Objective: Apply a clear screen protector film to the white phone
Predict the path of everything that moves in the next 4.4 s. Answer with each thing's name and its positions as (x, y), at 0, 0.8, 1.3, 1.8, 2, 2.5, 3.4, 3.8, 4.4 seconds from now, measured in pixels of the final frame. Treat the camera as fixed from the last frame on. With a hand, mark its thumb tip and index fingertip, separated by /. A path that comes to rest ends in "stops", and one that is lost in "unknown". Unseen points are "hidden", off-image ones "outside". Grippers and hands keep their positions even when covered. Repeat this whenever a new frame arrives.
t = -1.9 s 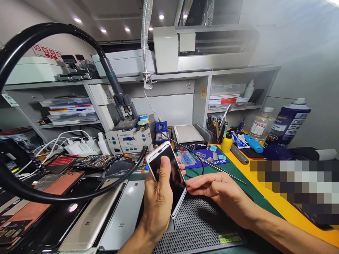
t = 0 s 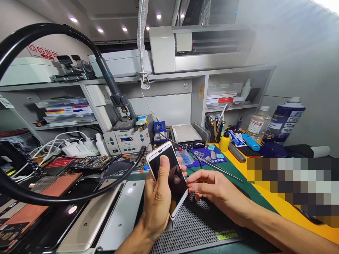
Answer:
black-edged clear screen protector: (171, 178) (172, 180) (172, 180) (173, 181) (173, 181) (173, 181) (173, 181) (188, 166) (191, 152)
left hand: (163, 159)/(176, 157) (153, 156)/(177, 154) (154, 155)/(180, 156) (153, 154)/(180, 154) (152, 154)/(183, 157) (152, 154)/(184, 159) (152, 153)/(182, 157) (148, 153)/(177, 156) (145, 153)/(172, 153)
right hand: (192, 189)/(188, 183) (187, 191)/(190, 189) (186, 189)/(192, 192) (188, 190)/(193, 195) (187, 189)/(194, 196) (188, 190)/(195, 198) (191, 189)/(197, 197) (206, 167)/(208, 174) (209, 160)/(209, 166)

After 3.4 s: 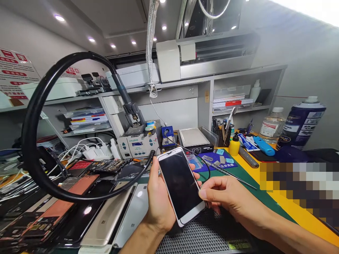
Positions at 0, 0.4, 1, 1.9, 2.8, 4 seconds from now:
white phone: (181, 185) (176, 186) (173, 185) (180, 187) (183, 187) (182, 186)
black-edged clear screen protector: (181, 184) (196, 170) (198, 156) (181, 183) stops
left hand: (161, 157)/(189, 161) (157, 157)/(185, 160) (154, 157)/(180, 157) (159, 158)/(188, 161) (174, 160)/(191, 165) (172, 161)/(190, 164)
right hand: (199, 193)/(205, 202) (213, 171)/(216, 178) (216, 164)/(217, 171) (195, 188)/(200, 193) (196, 191)/(204, 193) (198, 194)/(202, 194)

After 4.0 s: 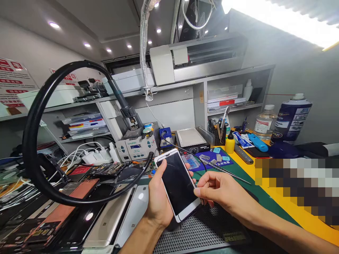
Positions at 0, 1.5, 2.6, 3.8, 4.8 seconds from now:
white phone: (178, 184) (172, 193) (181, 217) (179, 226) (179, 226)
black-edged clear screen protector: (179, 183) (196, 151) (197, 183) (196, 180) (147, 247)
left hand: (168, 161)/(186, 163) (162, 168)/(171, 167) (155, 213)/(159, 203) (134, 197)/(132, 200) (151, 206)/(150, 210)
right hand: (194, 191)/(198, 191) (213, 161)/(212, 161) (217, 182)/(216, 182) (213, 186)/(213, 186) (180, 248)/(174, 237)

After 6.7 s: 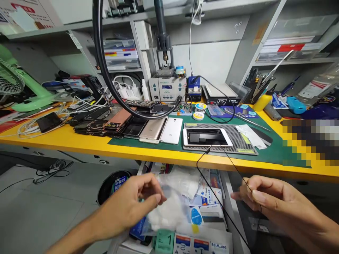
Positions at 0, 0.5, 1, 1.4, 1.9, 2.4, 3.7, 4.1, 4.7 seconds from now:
black-edged clear screen protector: (211, 130) (219, 118) (222, 100) (203, 101) (198, 103) (199, 105) (224, 73) (235, 61) (229, 82)
left hand: (164, 196)/(165, 200) (218, 94)/(211, 97) (203, 88)/(210, 85) (189, 89)/(197, 83) (184, 89)/(194, 82) (185, 89)/(195, 83) (184, 88)/(188, 85) (185, 86)/(187, 86) (190, 84)/(189, 89)

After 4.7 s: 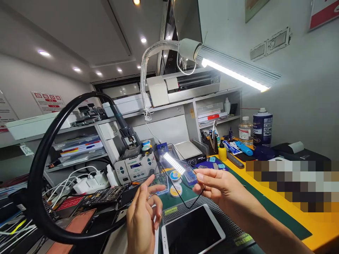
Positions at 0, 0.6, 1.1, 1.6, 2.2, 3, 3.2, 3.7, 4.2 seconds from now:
black-edged clear screen protector: (182, 174) (170, 191) (162, 195) (161, 198) (160, 205) (161, 210) (160, 209) (158, 204) (183, 172)
clear backing film: hidden hidden hidden hidden (148, 188) (151, 185) (149, 181) (148, 182) (142, 179)
left hand: (149, 182)/(153, 177) (143, 186)/(152, 180) (139, 192)/(152, 181) (138, 195)/(151, 180) (137, 191)/(150, 179) (136, 189)/(146, 181) (136, 190)/(147, 182) (134, 191)/(148, 182) (137, 186)/(146, 184)
right hand: (197, 174)/(193, 174) (189, 190)/(187, 195) (180, 201)/(178, 205) (179, 201)/(177, 205) (176, 204)/(175, 208) (181, 208)/(178, 210) (177, 204)/(175, 205) (176, 202)/(174, 204) (195, 187)/(193, 183)

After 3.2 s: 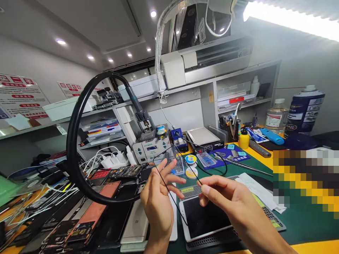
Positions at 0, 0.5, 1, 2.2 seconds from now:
black-edged clear screen protector: (181, 187) (179, 182) (203, 155) (155, 207)
clear backing film: (168, 161) (168, 161) (162, 158) (142, 195)
left hand: (157, 168)/(166, 161) (156, 168)/(167, 162) (158, 164)/(165, 164) (148, 163)/(162, 186)
right hand: (200, 184)/(196, 185) (198, 182)/(194, 184) (219, 170)/(215, 166) (175, 210)/(173, 213)

